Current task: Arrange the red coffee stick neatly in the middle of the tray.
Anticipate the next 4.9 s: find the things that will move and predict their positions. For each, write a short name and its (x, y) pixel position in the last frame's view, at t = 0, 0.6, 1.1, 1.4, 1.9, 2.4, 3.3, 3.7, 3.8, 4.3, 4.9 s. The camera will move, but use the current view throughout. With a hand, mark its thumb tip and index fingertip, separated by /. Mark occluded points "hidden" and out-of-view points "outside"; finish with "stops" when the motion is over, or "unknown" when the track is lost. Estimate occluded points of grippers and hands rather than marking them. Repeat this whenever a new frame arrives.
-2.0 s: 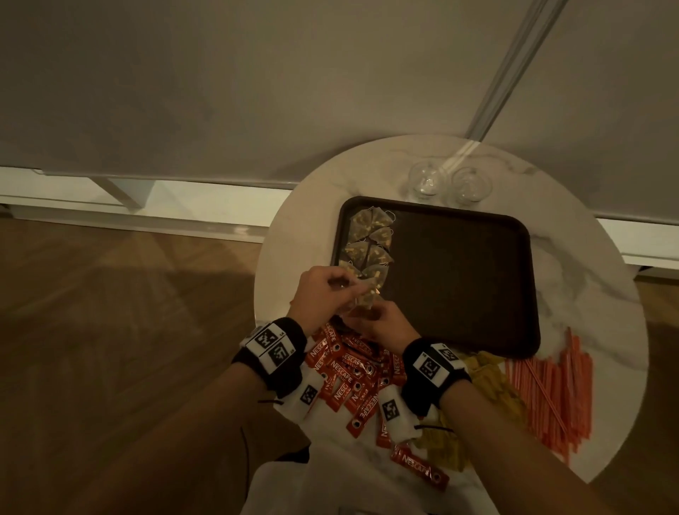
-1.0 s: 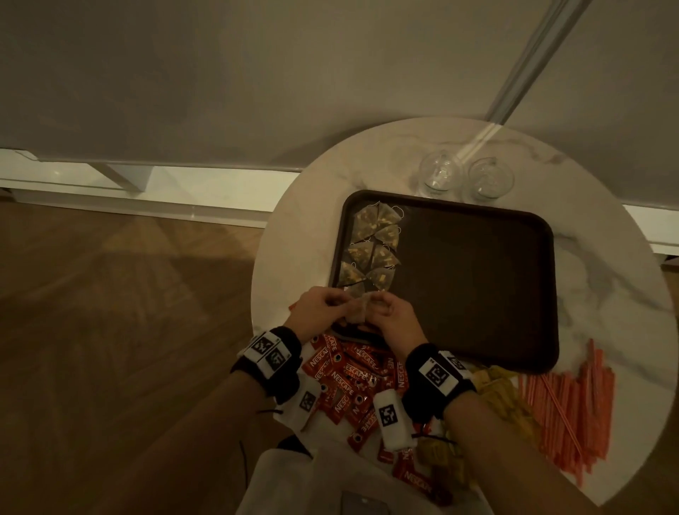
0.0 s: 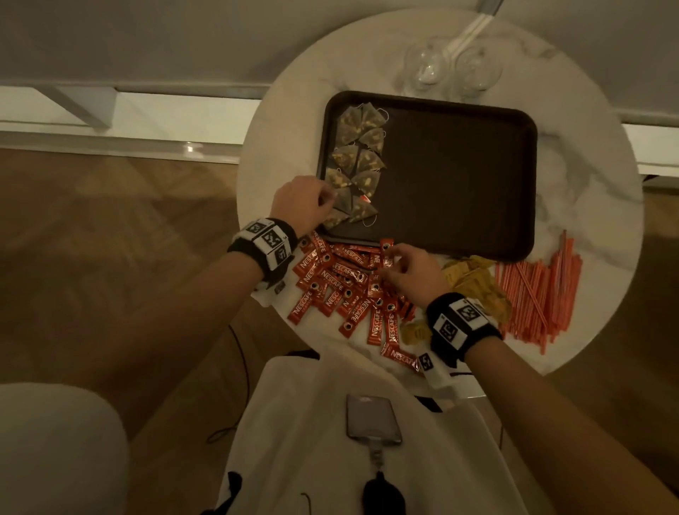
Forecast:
red Nescafe coffee stick: hidden hidden (391, 339) (381, 342) (396, 338) (397, 307) (357, 275) (374, 290) (381, 285) (405, 268) (378, 267)
red Nescafe coffee stick: hidden (296, 238) (296, 238) (296, 238) (296, 238) (286, 234) (349, 273) (372, 290) (379, 285) (404, 267) (379, 265)
red Nescafe coffee stick: hidden hidden hidden hidden hidden (318, 239) (318, 239) (318, 239) (319, 239) (323, 241) (366, 266)
left hand: (333, 196)/(333, 193) (389, 282)/(383, 282) (380, 333)/(381, 335) (376, 334)/(379, 326) (330, 283)/(339, 264) (287, 230)/(282, 226) (345, 264)/(343, 254) (343, 260)/(347, 258) (327, 253)/(337, 247) (326, 251)/(330, 245) (374, 238)/(386, 248)
right hand: (379, 268)/(382, 257) (397, 267)/(397, 269) (397, 340)/(400, 338) (382, 343)/(373, 338) (397, 344)/(399, 333) (394, 288)/(393, 294) (366, 256)/(364, 254) (376, 267)/(376, 268) (383, 262)/(383, 262) (410, 249)/(407, 247) (385, 244)/(388, 240)

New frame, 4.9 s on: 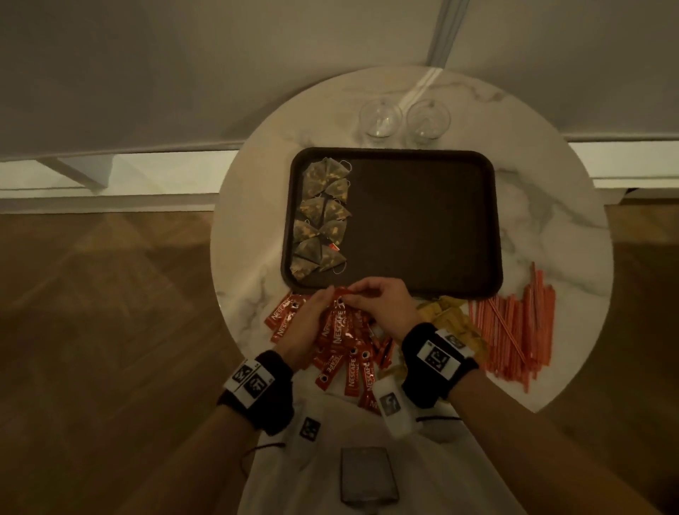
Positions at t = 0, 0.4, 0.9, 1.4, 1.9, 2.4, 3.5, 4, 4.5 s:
red Nescafe coffee stick: (356, 304) (356, 304) (362, 294) (365, 193) (354, 180) stops
red Nescafe coffee stick: (338, 321) (325, 302) (322, 299) (322, 249) (339, 212) (361, 188) (364, 179) stops
red Nescafe coffee stick: (335, 322) (325, 300) (310, 295) (309, 236) (326, 201) (340, 195) (338, 183) (378, 180) (376, 178)
red Nescafe coffee stick: (330, 319) (321, 303) (308, 300) (308, 245) (325, 211) (339, 203) (336, 189) (344, 190) (337, 195)
left hand: (333, 291)/(349, 298) (333, 291)/(338, 285) (327, 287)/(328, 282) (321, 237)/(328, 233) (339, 193)/(341, 197) (353, 183)/(354, 185) (342, 175)/(350, 171) (348, 171)/(355, 168) (343, 177)/(350, 176)
right hand: (344, 296)/(346, 293) (380, 290)/(375, 297) (366, 294)/(366, 299) (368, 188)/(371, 192) (359, 161)/(364, 173) (364, 180)/(362, 185) (362, 184)/(359, 192) (379, 186)/(379, 186) (378, 180)/(384, 185)

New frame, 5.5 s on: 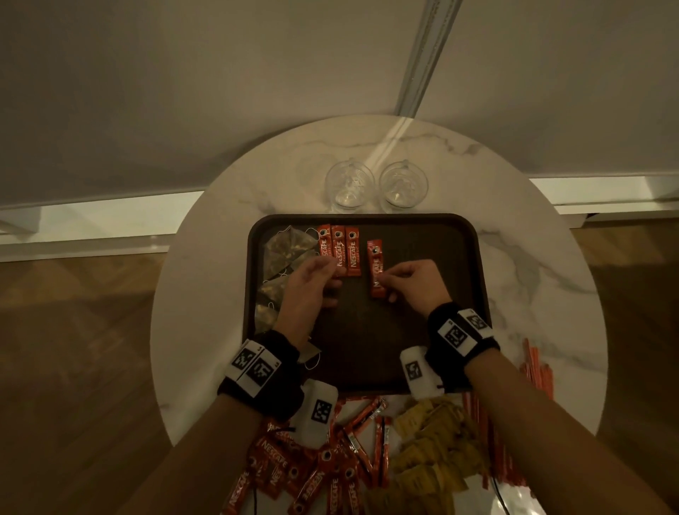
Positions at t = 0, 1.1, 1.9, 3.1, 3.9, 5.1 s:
red Nescafe coffee stick: (377, 269) (365, 249) stops
red Nescafe coffee stick: hidden hidden (323, 470) outside (414, 339) (378, 249)
red Nescafe coffee stick: hidden hidden outside outside (350, 417) (332, 347)
left hand: (329, 261)/(338, 259) (242, 375)/(253, 377) (270, 514)/outside outside (352, 375)/(358, 377) (335, 332)/(341, 325)
right hand: (378, 276)/(378, 278) (374, 255)/(381, 270) (322, 490)/(324, 506) outside (415, 328)/(416, 331) (385, 262)/(390, 252)

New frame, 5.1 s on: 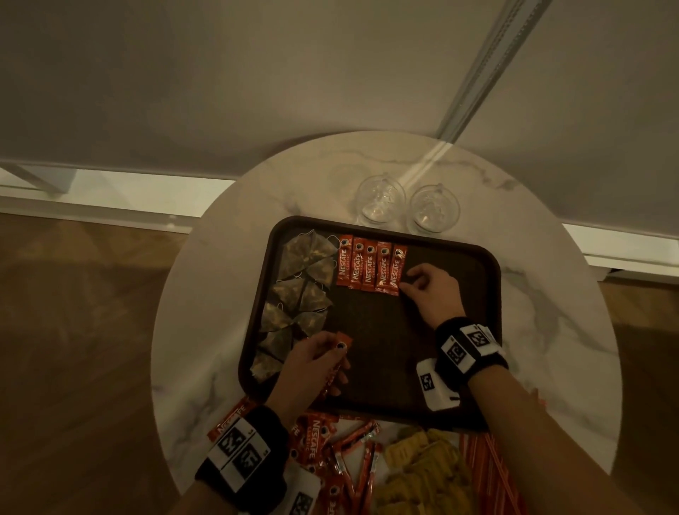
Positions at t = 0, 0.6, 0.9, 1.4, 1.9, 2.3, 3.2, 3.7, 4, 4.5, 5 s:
red Nescafe coffee stick: (335, 361) (339, 355) (347, 337) (349, 326) (343, 291) stops
red Nescafe coffee stick: hidden hidden hidden hidden hidden hidden hidden hidden hidden (282, 449) (348, 389)
red Nescafe coffee stick: hidden hidden hidden hidden hidden hidden (222, 432) (229, 432) (194, 446) (240, 432) (296, 420)
red Nescafe coffee stick: hidden hidden hidden hidden hidden hidden hidden hidden (196, 438) (241, 420) (294, 413)
left hand: (341, 346)/(347, 339) (342, 336)/(347, 328) (342, 314)/(349, 309) (353, 304)/(354, 297) (292, 291)/(296, 291) (281, 300)/(287, 304) (211, 370)/(217, 375) (236, 435)/(229, 434) (208, 440)/(203, 444) (247, 428)/(248, 419) (297, 424)/(301, 410)
right hand: (401, 283)/(408, 274) (411, 278)/(407, 261) (396, 298)/(389, 292) (354, 336)/(351, 330) (345, 298)/(348, 293) (345, 291)/(347, 291) (341, 321)/(346, 329) (354, 366)/(347, 377) (319, 425)/(313, 434) (289, 464)/(290, 456) (363, 376)/(365, 371)

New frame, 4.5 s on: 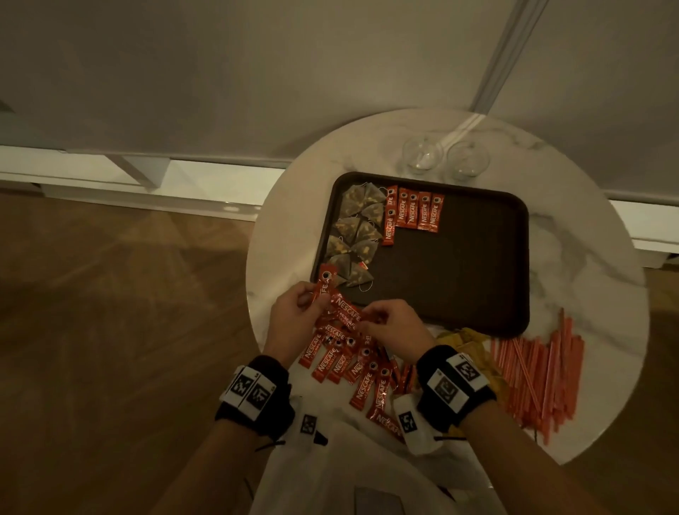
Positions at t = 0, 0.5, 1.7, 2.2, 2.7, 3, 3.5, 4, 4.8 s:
red Nescafe coffee stick: (349, 312) (397, 274) (405, 226) stops
red Nescafe coffee stick: (323, 288) (359, 289) (381, 222) (367, 234) (377, 234) (388, 231) (420, 232) (411, 228) (410, 232)
red Nescafe coffee stick: (320, 290) (357, 291) (380, 221) (366, 232) (377, 231) (378, 228) (378, 231) (385, 236) (428, 231)
left hand: (325, 295)/(325, 292) (359, 298)/(362, 291) (396, 223)/(395, 222) (375, 230)/(378, 236) (379, 228)/(383, 226) (388, 225)/(387, 225) (375, 223)/(380, 224) (382, 230)/(382, 225) (370, 229)/(375, 231)
right hand: (354, 322)/(354, 321) (409, 263)/(411, 262) (405, 236)/(403, 235) (403, 235)/(403, 236) (407, 227)/(404, 235) (400, 236)/(395, 240) (422, 236)/(421, 239) (420, 224)/(420, 235) (434, 238)/(432, 242)

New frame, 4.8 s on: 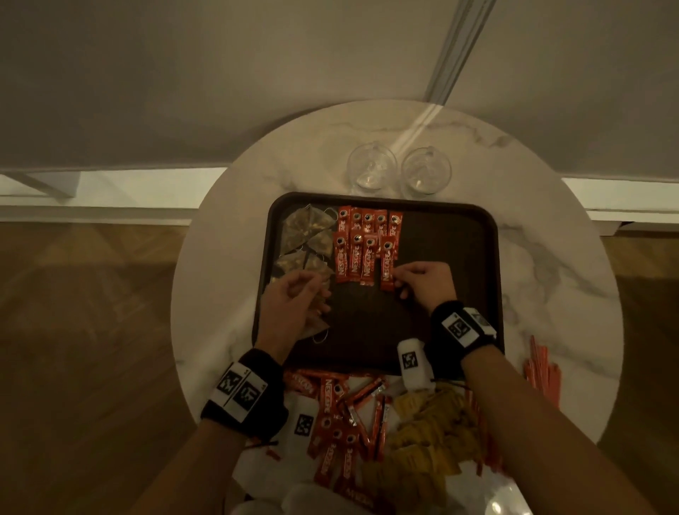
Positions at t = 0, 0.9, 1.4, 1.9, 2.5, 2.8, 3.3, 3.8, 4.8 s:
red Nescafe coffee stick: hidden hidden hidden (301, 478) (386, 442) outside (354, 499) (330, 456) (400, 318)
red Nescafe coffee stick: hidden hidden (286, 405) (256, 459) (285, 454) outside (340, 506) (314, 446) (310, 364)
left hand: (316, 277)/(323, 278) (332, 407)/(282, 374) (304, 417)/(271, 382) (280, 459)/(277, 442) (285, 469)/(287, 442) outside outside/(362, 471) (348, 454)/(351, 448) (312, 369)/(327, 372)
right hand: (396, 269)/(394, 273) (392, 345)/(385, 356) (387, 444)/(378, 455) (299, 485)/(303, 486) (392, 472)/(392, 471) outside (367, 509)/(361, 500) (349, 476)/(344, 464) (403, 333)/(405, 331)

